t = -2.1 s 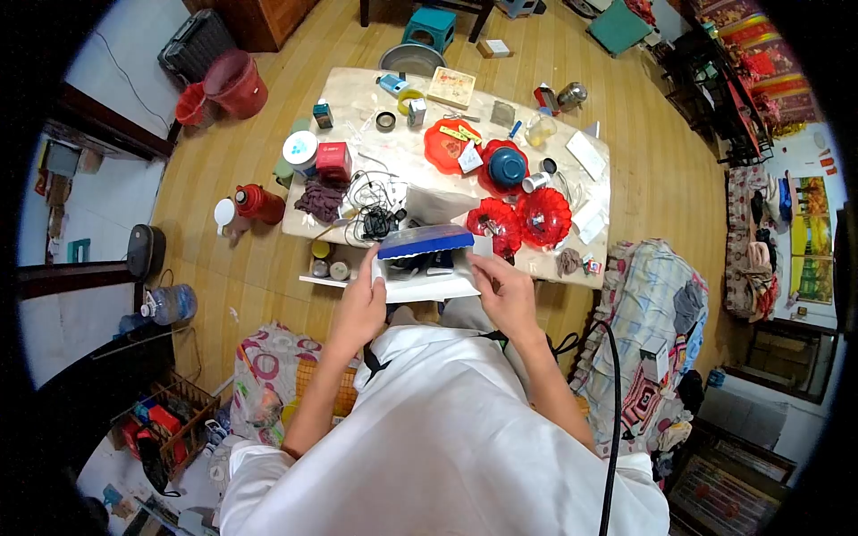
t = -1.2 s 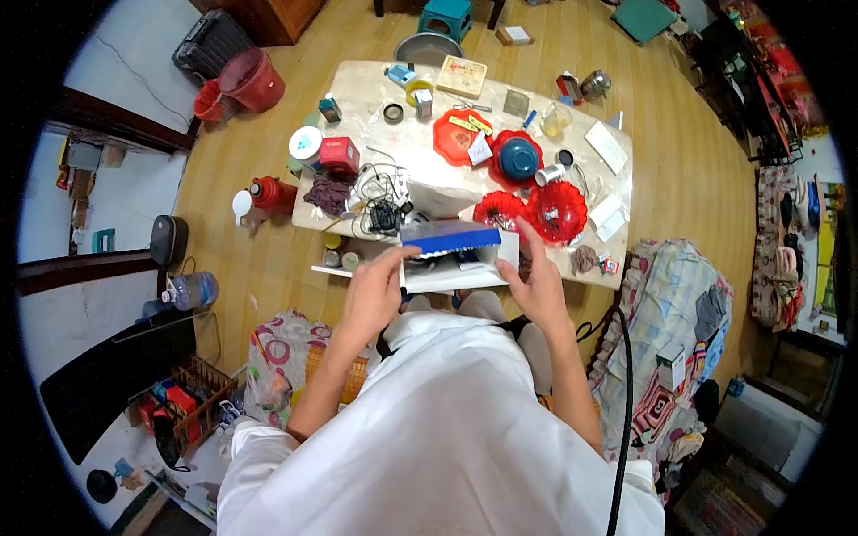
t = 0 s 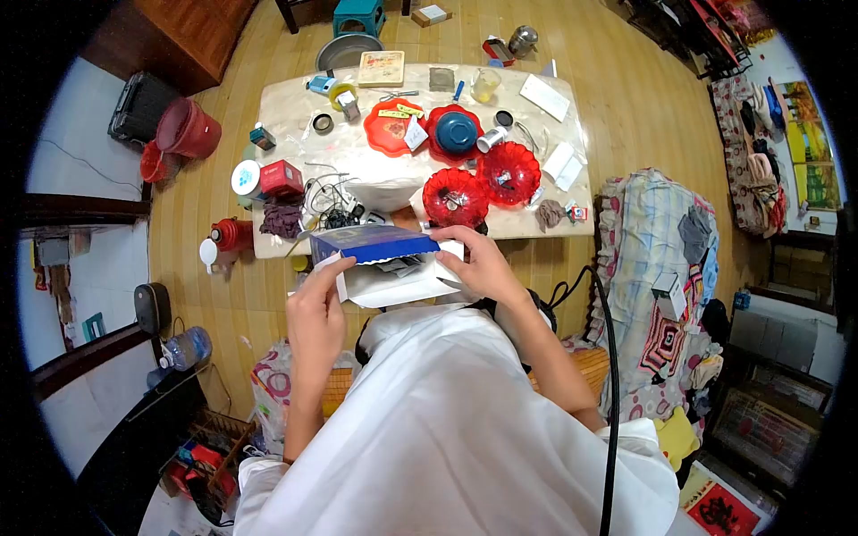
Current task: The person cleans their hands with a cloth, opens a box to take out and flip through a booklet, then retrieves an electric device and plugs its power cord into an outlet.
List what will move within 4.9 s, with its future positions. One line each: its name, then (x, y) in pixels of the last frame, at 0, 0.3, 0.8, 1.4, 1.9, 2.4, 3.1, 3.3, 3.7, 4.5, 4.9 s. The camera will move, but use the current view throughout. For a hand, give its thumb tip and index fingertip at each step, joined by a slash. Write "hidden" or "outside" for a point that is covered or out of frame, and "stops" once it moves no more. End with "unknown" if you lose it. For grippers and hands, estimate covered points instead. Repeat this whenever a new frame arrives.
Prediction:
blue cardboard box: (389, 263) (395, 257) (397, 257) (396, 288) (383, 302) (381, 312) (371, 298) (363, 284) (364, 278) (362, 260) (366, 265)
left hand: (329, 286)/(345, 256) (332, 280)/(348, 255) (340, 268)/(337, 251) (344, 278)/(337, 281) (335, 293)/(330, 296) (333, 292)/(328, 295) (330, 288)/(325, 289) (330, 285)/(323, 287) (344, 282)/(336, 284) (367, 286)/(348, 244) (368, 278)/(347, 247)
right hand: (441, 254)/(438, 226) (446, 245)/(455, 207) (458, 239)/(460, 217) (439, 279)/(433, 236) (427, 275)/(430, 251) (413, 286)/(417, 279) (422, 275)/(414, 263) (414, 266)/(394, 252) (400, 267)/(384, 264) (407, 289)/(396, 241) (396, 300)/(390, 246)

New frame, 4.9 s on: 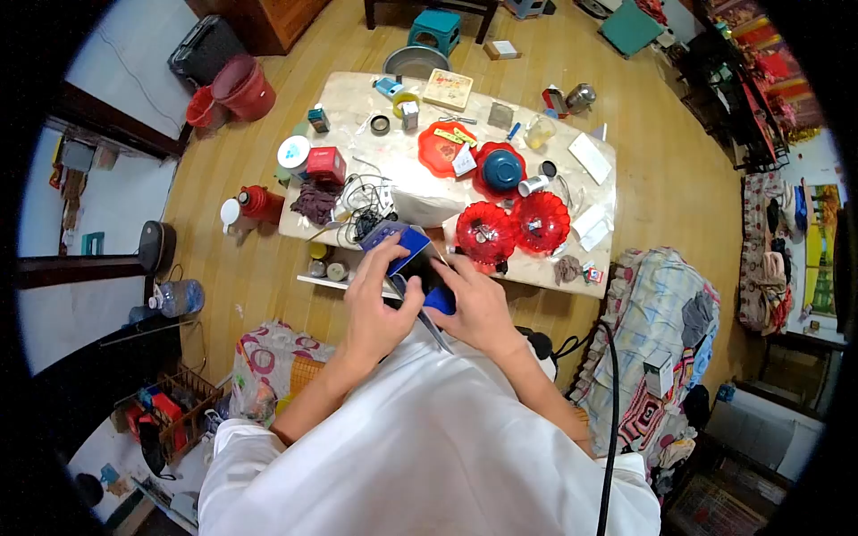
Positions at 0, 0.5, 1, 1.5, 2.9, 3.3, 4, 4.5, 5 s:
blue cardboard box: (414, 268) (436, 268) (427, 276) (442, 274) (454, 258) (470, 262) (492, 244) (511, 238) (460, 253)
left hand: (415, 281)/(404, 246) (433, 292)/(423, 245) (431, 256)/(399, 209) (434, 260)/(416, 212) (402, 250)/(426, 211) (424, 260)/(442, 209) (482, 250)/(478, 199) (481, 233)/(478, 182) (422, 250)/(419, 220)
right hand: (430, 308)/(440, 257) (436, 292)/(450, 254) (460, 276)/(445, 249) (470, 272)/(468, 252) (471, 279)/(470, 242) (493, 277)/(493, 216) (490, 248)/(493, 214) (508, 238)/(503, 204) (480, 263)/(470, 237)

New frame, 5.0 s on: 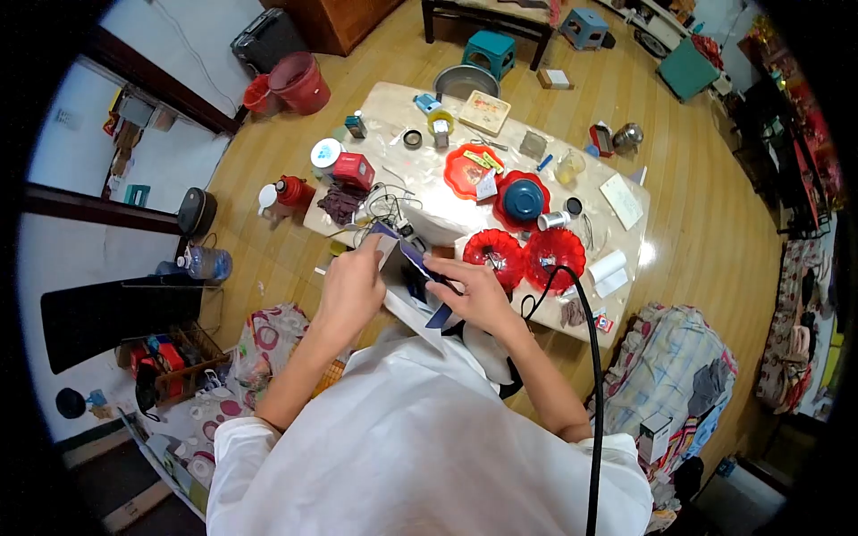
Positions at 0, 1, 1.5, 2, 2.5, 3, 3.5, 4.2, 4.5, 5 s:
blue cardboard box: (412, 272) (272, 342) (260, 374) (279, 386) (308, 415) (324, 405) (322, 394) (330, 380) (351, 376) (371, 375)
left hand: (375, 263)/(378, 236) (246, 365)/(251, 341) (254, 409)/(243, 368) (302, 423)/(271, 351) (296, 384)/(297, 359) (307, 390)/(312, 356) (314, 382)/(318, 355) (317, 377)/(314, 356) (328, 375)/(326, 359) (351, 373)/(343, 343)
right hand: (431, 285)/(428, 259) (327, 359)/(304, 339) (306, 374)/(288, 357) (297, 387)/(275, 370) (307, 390)/(286, 375) (333, 401)/(329, 391) (321, 447)/(321, 400) (342, 422)/(337, 414) (377, 411)/(367, 402) (384, 382)/(367, 344)

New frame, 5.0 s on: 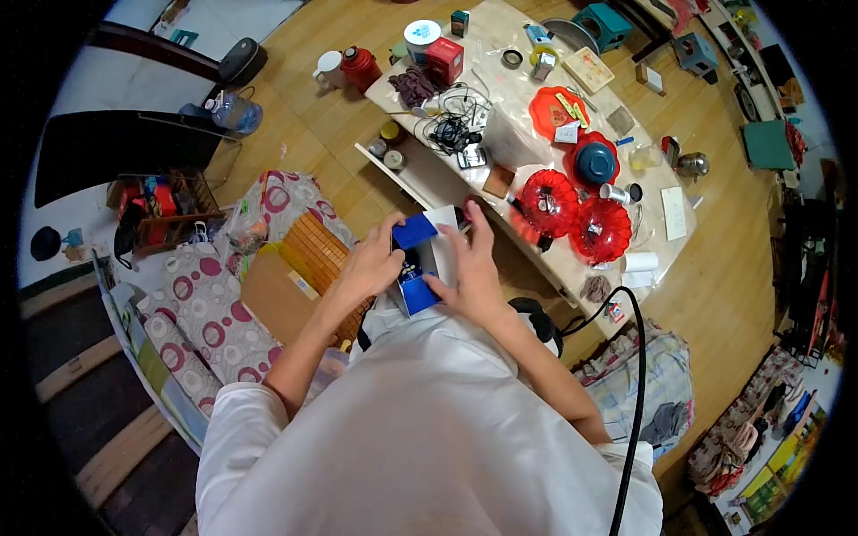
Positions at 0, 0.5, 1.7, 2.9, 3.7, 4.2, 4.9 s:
blue cardboard box: (422, 259) (427, 250) (382, 210) (372, 212) (383, 169) (402, 176) (427, 174)
left hand: (395, 250)/(397, 212) (429, 241)/(414, 205) (375, 192)/(369, 171) (368, 189)/(363, 171) (382, 161)/(353, 166) (381, 157)/(371, 158) (408, 161)/(398, 155)
right hand: (435, 272)/(443, 217) (438, 254)/(438, 237) (379, 217)/(413, 187) (381, 210)/(399, 180) (371, 207)/(383, 163) (429, 182)/(448, 187) (445, 186)/(453, 194)

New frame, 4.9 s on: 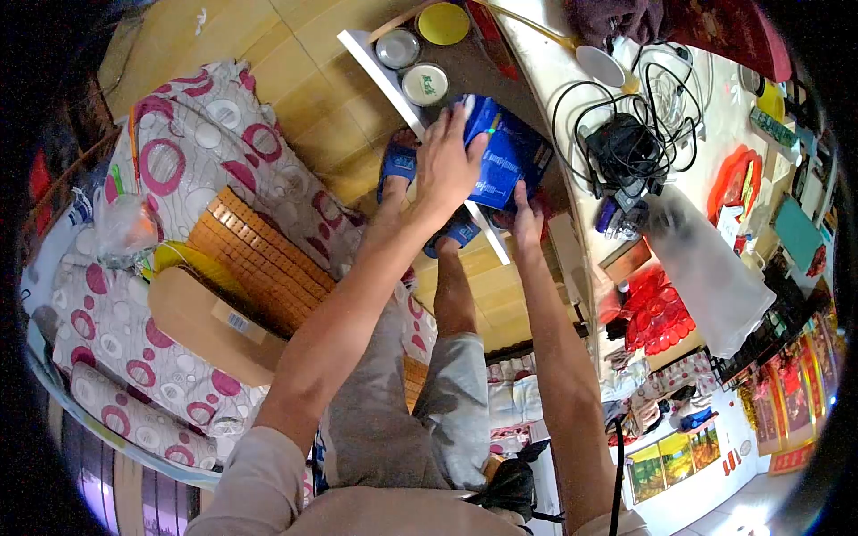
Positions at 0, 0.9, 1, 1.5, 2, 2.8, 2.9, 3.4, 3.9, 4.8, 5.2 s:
blue cardboard box: (499, 154) (496, 146) (497, 144) (478, 159) (470, 155) (477, 164) (478, 162) (469, 157) (464, 151) (474, 164) (474, 164)
left hand: (481, 134)/(453, 101) (506, 120)/(468, 88) (509, 118)/(473, 88) (456, 136)/(459, 94) (448, 132)/(431, 92) (452, 133)/(453, 112) (453, 133)/(454, 112) (446, 135)/(439, 111) (449, 140)/(443, 117) (504, 476)/(560, 452) (507, 533)/(532, 518)
right hand: (519, 181)/(519, 186) (522, 177)/(521, 170) (536, 164)/(526, 163) (495, 185)/(516, 175) (480, 191)/(511, 171) (501, 185)/(511, 184) (503, 184)/(513, 184) (494, 187)/(510, 177) (480, 182)/(502, 156) (561, 479)/(533, 451) outside

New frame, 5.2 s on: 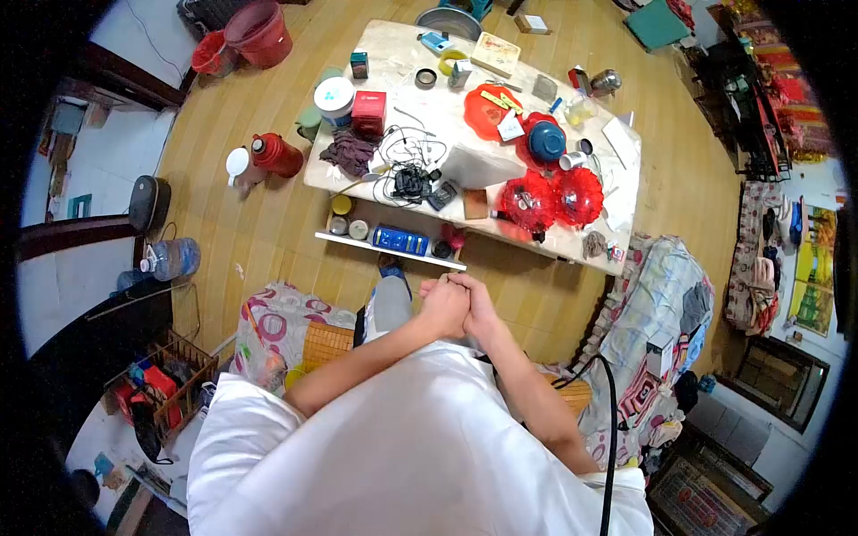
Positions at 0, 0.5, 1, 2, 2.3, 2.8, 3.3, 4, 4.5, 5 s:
small brown booklet: (475, 204) (475, 204) (475, 204) (475, 204) (475, 204) (475, 204) (475, 204) (469, 205) (471, 215) (496, 219)
left hand: (457, 320)/(453, 300) (487, 315)/(485, 300) (546, 331)/(545, 320) (562, 316)/(563, 307) (578, 297)/(581, 280) (586, 287)/(580, 283) (527, 287)/(511, 274) (471, 210)/(463, 201) (453, 204)/(461, 209) (477, 226)/(475, 213)
right hand: (453, 272)/(429, 280) (489, 277)/(482, 284) (557, 301)/(554, 308) (575, 280)/(559, 285) (587, 262)/(563, 268) (584, 262)/(564, 278) (505, 249)/(509, 264) (469, 209)/(484, 203) (490, 221)/(489, 212) (520, 228)/(527, 199)

